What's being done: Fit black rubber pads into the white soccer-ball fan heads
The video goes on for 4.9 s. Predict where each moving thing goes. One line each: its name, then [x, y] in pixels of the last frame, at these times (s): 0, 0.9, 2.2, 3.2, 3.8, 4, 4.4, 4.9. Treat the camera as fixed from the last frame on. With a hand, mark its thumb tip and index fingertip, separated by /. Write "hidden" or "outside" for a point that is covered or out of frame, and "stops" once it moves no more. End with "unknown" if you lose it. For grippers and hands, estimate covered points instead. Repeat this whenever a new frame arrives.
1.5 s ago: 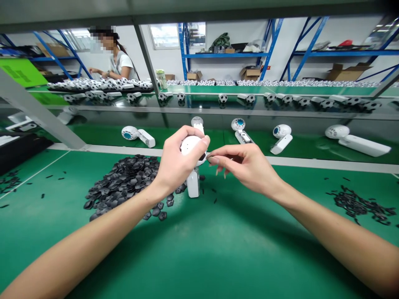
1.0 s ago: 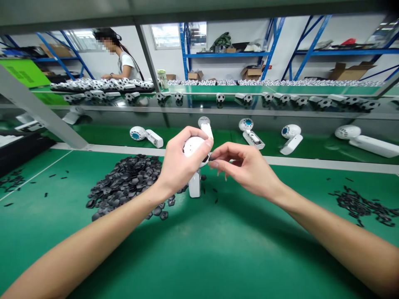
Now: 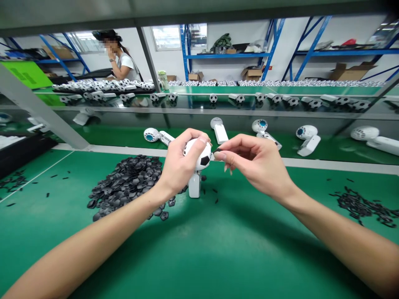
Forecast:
white soccer-ball fan with black pads: [196, 164] [195, 164] [199, 168] [200, 178] [200, 180] [200, 177] [177, 155] [173, 184]
black pentagonal rubber pad: [214, 154] [223, 161] [216, 167] hidden hidden hidden hidden hidden
left hand: [207, 137]/[208, 147] [207, 136]/[207, 146] [196, 142]/[210, 158] [204, 165]/[214, 172] [216, 169]/[221, 182] [216, 162]/[223, 176] [180, 110]/[183, 128] [176, 152]/[181, 166]
right hand: [209, 160]/[218, 155] [227, 160]/[226, 174] [207, 173]/[225, 178] [201, 191]/[223, 187] [206, 195]/[229, 178] [200, 185]/[229, 173] [212, 169]/[216, 172] [203, 179]/[207, 182]

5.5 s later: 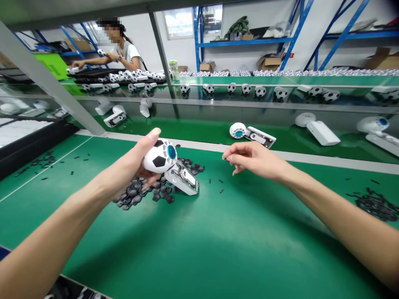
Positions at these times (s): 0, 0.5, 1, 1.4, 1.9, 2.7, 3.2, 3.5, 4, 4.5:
white soccer-ball fan with black pads: [170, 165] [183, 137] [228, 100] [224, 106] stops
black pentagonal rubber pad: [224, 158] [225, 157] [246, 129] [254, 127] [245, 134] stops
left hand: [163, 145]/[160, 174] [177, 134]/[185, 135] [225, 85]/[230, 90] [236, 106]/[235, 104] [237, 111]/[241, 113] [235, 114]/[237, 112] [237, 115]/[240, 113] stops
right hand: [224, 163]/[223, 162] [223, 154]/[223, 160] [242, 129]/[241, 136] [245, 137]/[257, 136] [240, 139]/[254, 141] [236, 140]/[253, 145] stops

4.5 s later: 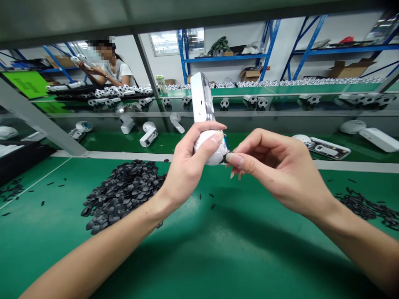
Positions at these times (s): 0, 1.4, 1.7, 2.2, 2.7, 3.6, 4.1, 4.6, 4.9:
white soccer-ball fan with black pads: [206, 123] [206, 121] [207, 120] [204, 114] [218, 114] [156, 90] [201, 136] [230, 167] [239, 174]
black pentagonal rubber pad: [226, 158] [230, 149] [225, 153] hidden hidden hidden hidden hidden hidden
black pentagonal rubber pad: hidden hidden hidden hidden hidden [188, 182] [236, 154] [286, 178] [264, 192]
left hand: [220, 135]/[223, 132] [208, 128]/[224, 135] [214, 135]/[232, 131] [234, 146]/[227, 137] [241, 153]/[242, 132] [143, 77]/[139, 62] unknown
right hand: [218, 163]/[237, 165] [226, 148]/[238, 155] [223, 152]/[233, 162] [232, 153]/[224, 162] [215, 175]/[208, 133] [189, 185]/[189, 185] [228, 161]/[228, 157] [290, 179]/[273, 180] [266, 199]/[258, 189]

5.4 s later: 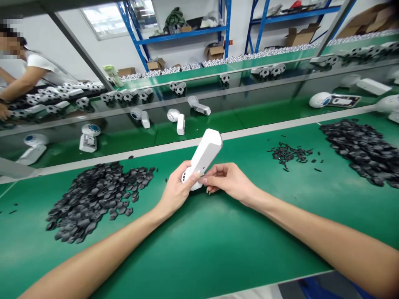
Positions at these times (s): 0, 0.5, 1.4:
white soccer-ball fan with black pads: [201, 161] [205, 166] [209, 175]
left hand: [202, 171]/[200, 170] [203, 174]/[199, 173] [203, 183]/[203, 179]

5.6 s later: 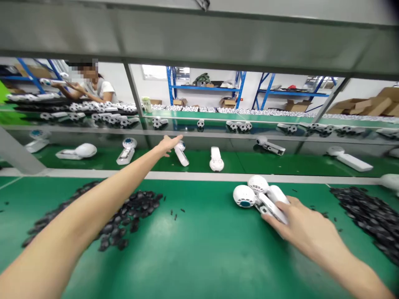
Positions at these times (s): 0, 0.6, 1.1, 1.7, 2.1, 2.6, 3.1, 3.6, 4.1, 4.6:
white fan with open handle and blue hub: [180, 152] [152, 147] [92, 137] [117, 150] [130, 159] [163, 189] [168, 190] [172, 193] [176, 197] [176, 198]
white fan with vented back: [269, 192] [278, 199] stops
black pentagonal rubber pad: hidden hidden [157, 208] [160, 208] [161, 209] [183, 210] [206, 211] [190, 197] [186, 205] [183, 194]
right hand: [267, 211]/[273, 210] [182, 220]/[177, 220] [160, 210]/[161, 210] [162, 211]/[165, 211] [169, 207]/[163, 215] [193, 208]/[186, 217] [215, 216]/[218, 223] [191, 200]/[189, 203] [204, 212]/[191, 226] [182, 192]/[200, 192]

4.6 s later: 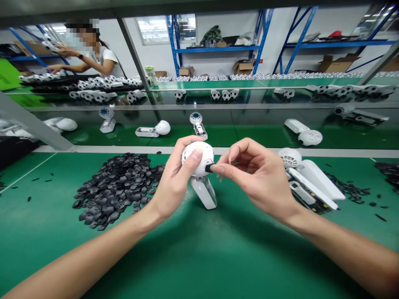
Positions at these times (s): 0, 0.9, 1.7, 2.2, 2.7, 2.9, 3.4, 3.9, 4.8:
white fan with open handle and blue hub: [200, 172] [196, 174] [116, 121] [124, 127] [167, 152] [177, 161] [184, 168] [195, 189] [197, 196]
black pentagonal rubber pad: hidden hidden hidden [167, 198] [193, 212] [198, 207] [200, 180] [198, 171] [194, 177]
left hand: [201, 148]/[203, 144] [215, 161]/[201, 149] [109, 77]/[97, 85] [113, 86]/[106, 90] [176, 123]/[167, 121] [191, 136]/[181, 131] [199, 143]/[189, 139] [206, 142]/[194, 156] [203, 146]/[197, 160]
right hand: [210, 166]/[229, 166] [214, 161]/[228, 161] [188, 189]/[185, 186] [173, 200]/[173, 199] [210, 215]/[199, 224] [212, 210]/[203, 222] [210, 176]/[197, 188] [199, 171]/[206, 169] [192, 178]/[202, 175]

